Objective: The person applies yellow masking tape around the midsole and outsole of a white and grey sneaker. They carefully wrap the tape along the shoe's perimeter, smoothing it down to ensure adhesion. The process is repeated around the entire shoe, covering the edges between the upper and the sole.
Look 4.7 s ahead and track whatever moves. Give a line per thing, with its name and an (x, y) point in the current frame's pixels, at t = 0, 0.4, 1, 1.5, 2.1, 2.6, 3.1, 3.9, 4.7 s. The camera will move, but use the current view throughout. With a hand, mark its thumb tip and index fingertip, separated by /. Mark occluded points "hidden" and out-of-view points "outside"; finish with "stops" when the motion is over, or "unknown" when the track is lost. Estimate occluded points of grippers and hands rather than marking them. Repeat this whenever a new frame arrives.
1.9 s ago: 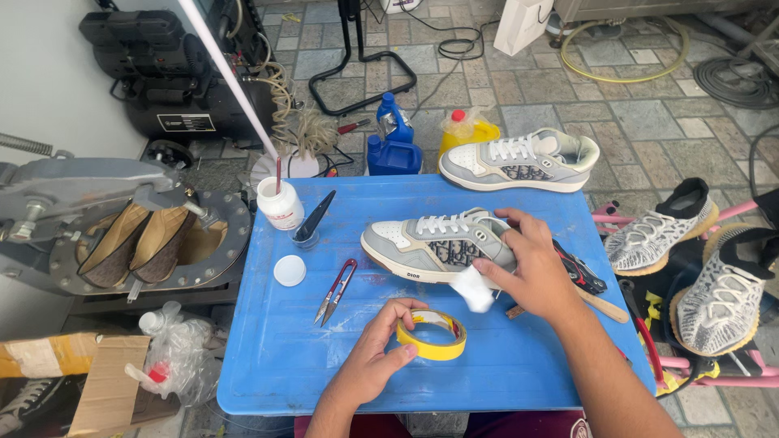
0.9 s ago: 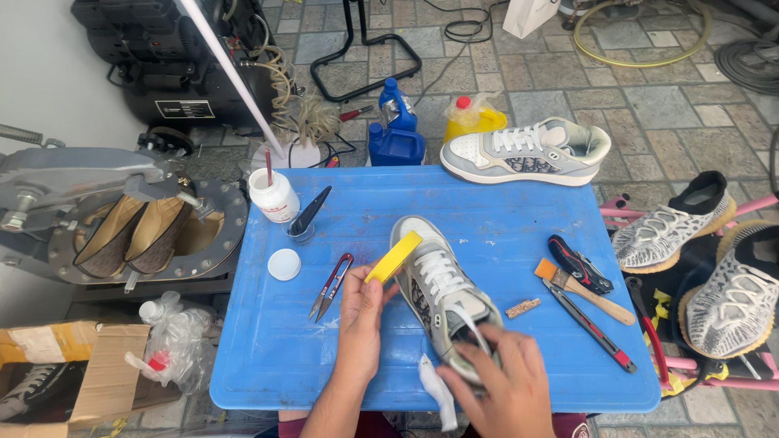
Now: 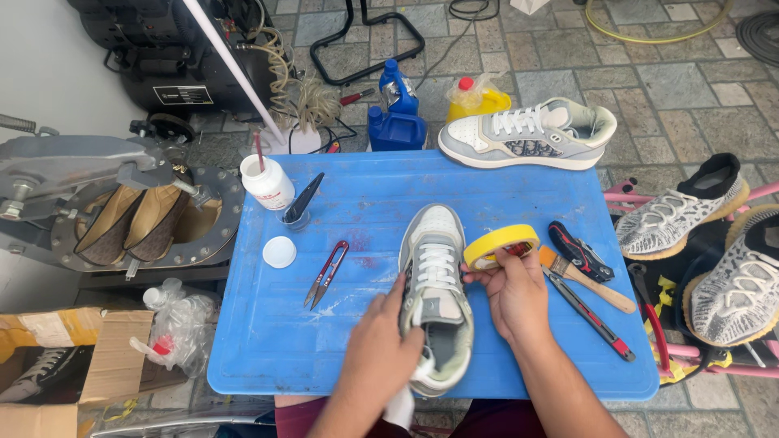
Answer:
white and grey Dior sneaker: (435, 298) (398, 299) (403, 308) (413, 309) (367, 323) (381, 314) (409, 311) (364, 307) (364, 307)
roll of yellow masking tape: (500, 246) (523, 264) (530, 277) (532, 287) (513, 299) (513, 298) (536, 281) (505, 299) (486, 370)
left hand: (417, 329)/(396, 268) (373, 332)/(404, 305) (393, 356)/(389, 329) (436, 348)/(427, 272) (464, 316)/(457, 279) (452, 314)/(444, 292) (431, 354)/(424, 260) (463, 313)/(453, 280) (438, 360)/(439, 358)
right hand: (500, 250)/(499, 237) (513, 261)/(520, 256) (511, 264)/(538, 258) (517, 272)/(538, 261) (500, 282)/(524, 273) (501, 277)/(528, 270) (518, 271)/(540, 262) (494, 290)/(531, 288) (488, 364)/(508, 372)

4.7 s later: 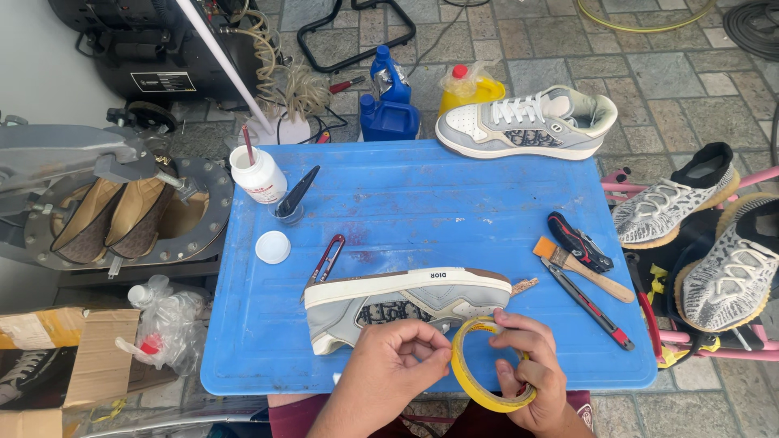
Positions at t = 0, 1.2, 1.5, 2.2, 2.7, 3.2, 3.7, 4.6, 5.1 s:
roll of yellow masking tape: (494, 364) (484, 342) (483, 340) (489, 334) (489, 334) (505, 325) (505, 320) (507, 307) hidden
left hand: (446, 355)/(446, 353) (448, 330)/(453, 315) (449, 326)/(445, 317) (462, 334)/(440, 299) (442, 323)/(400, 307) (430, 318)/(385, 321) (433, 305)/(411, 317) (433, 307)/(409, 326) (436, 311)/(416, 329)
right hand: (495, 357)/(517, 366) (478, 397)/(484, 370) (480, 393)/(495, 371) (486, 387)/(503, 370) (488, 385)/(514, 376) (489, 348)/(502, 309) (480, 329)/(501, 309) (476, 311)/(486, 301) (467, 308)/(484, 301)

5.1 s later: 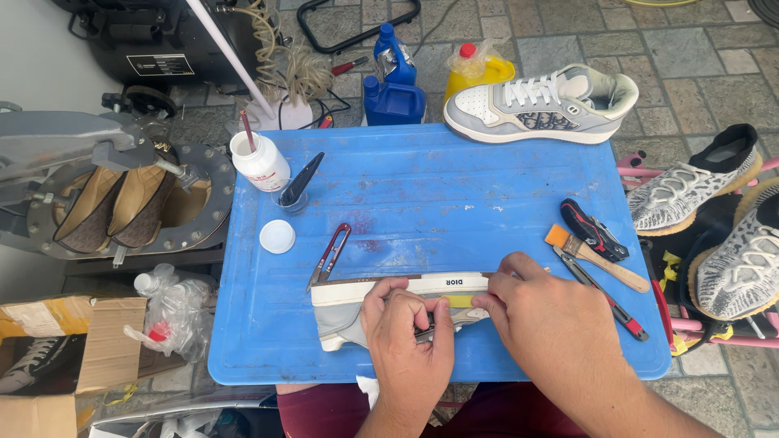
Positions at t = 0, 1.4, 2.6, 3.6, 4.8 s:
left hand: (444, 303)/(425, 323) (442, 304)/(423, 320) (440, 304)/(421, 324) (438, 302)/(420, 317) (433, 301)/(421, 273)

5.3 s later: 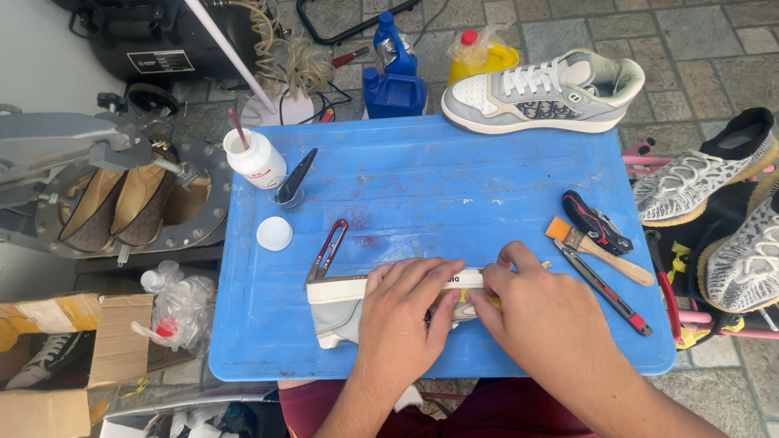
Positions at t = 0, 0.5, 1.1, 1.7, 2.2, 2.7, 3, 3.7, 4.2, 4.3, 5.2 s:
white and grey Dior sneaker: (424, 298) (425, 303) (425, 303) (424, 304) (425, 305) (421, 301) (414, 302) (402, 308) (375, 357) (372, 358) (379, 359)
roll of yellow masking tape: (493, 297) (517, 313) (511, 308) (510, 306) (510, 306) (508, 308) (527, 319) (536, 313) (498, 335) (495, 342) (503, 331)
left hand: (454, 294)/(458, 264) (456, 294)/(458, 266) (455, 295)/(456, 268) (455, 296)/(457, 268) (455, 295)/(457, 268) (465, 290)/(456, 266) (439, 284)/(452, 250) (454, 332)/(456, 272) (421, 365)/(411, 302) (421, 363)/(415, 299) (444, 346)/(433, 301)
right hand: (473, 299)/(491, 289) (489, 303)/(507, 296) (484, 300)/(514, 290) (486, 297)/(514, 294) (484, 295)/(512, 296) (483, 311)/(510, 287) (507, 350)/(501, 301) (518, 335)/(513, 294) (492, 370)/(483, 332) (500, 376)/(479, 339) (501, 377)/(474, 348)

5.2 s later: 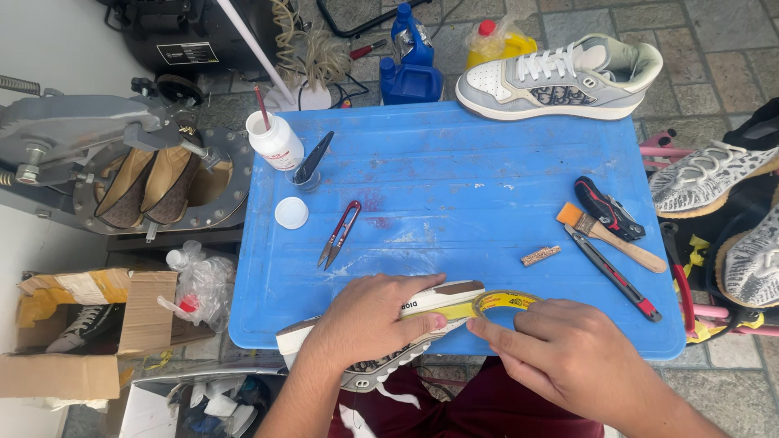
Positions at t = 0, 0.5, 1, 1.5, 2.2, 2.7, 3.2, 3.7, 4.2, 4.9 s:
roll of yellow masking tape: (508, 310) (517, 309) (523, 308) (523, 308) (517, 300) (522, 294) (523, 295) (517, 294) stops
left hand: (448, 323)/(439, 281) (450, 319)/(439, 279) (450, 318)/(439, 278) (448, 319)/(438, 279) (444, 312)/(443, 279) (451, 312)/(453, 268) (455, 305)/(455, 269) (452, 304)/(454, 270) (450, 306)/(452, 274) (461, 308)/(450, 274)
right hand: (503, 356)/(477, 326) (491, 368)/(462, 313) (486, 367)/(460, 310) (488, 367)/(463, 312) (493, 343)/(461, 301) (500, 351)/(475, 306) (494, 344)/(465, 294) (492, 334)/(465, 292) (490, 330)/(466, 292) (498, 324)/(483, 285)

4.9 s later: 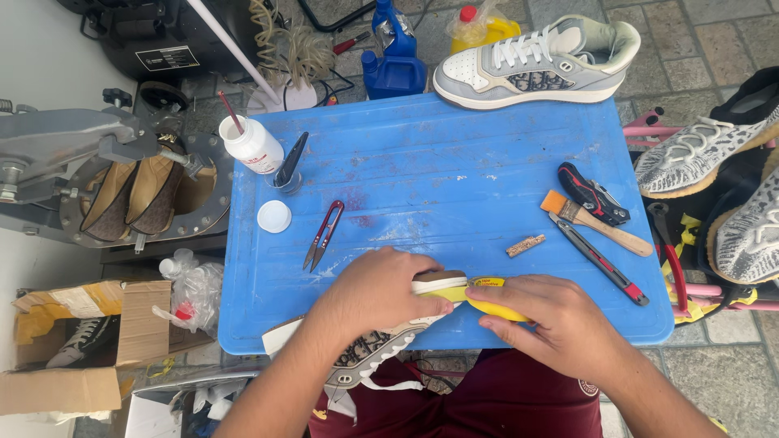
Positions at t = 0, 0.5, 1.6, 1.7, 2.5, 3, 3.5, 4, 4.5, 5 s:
white and grey Dior sneaker: (368, 335) (371, 340) outside outside outside outside outside outside stops
roll of yellow masking tape: (502, 299) (510, 309) (514, 398) (513, 403) (510, 400) (509, 397) (493, 414) (478, 418) (488, 405) (488, 402)
left hand: (448, 312)/(437, 276) (453, 330)/(463, 280) outside/(479, 350) outside/(479, 351) outside/(475, 349) outside/(465, 352) outside/(442, 363) outside/(429, 368) outside/(432, 369) outside/(433, 368)
right hand: (485, 327)/(467, 289) (503, 340)/(501, 302) (488, 426)/(519, 406) (481, 428)/(510, 404) (475, 423)/(515, 414) (470, 419)/(511, 406) outside/(488, 414) outside outside/(469, 428) outside/(469, 429)

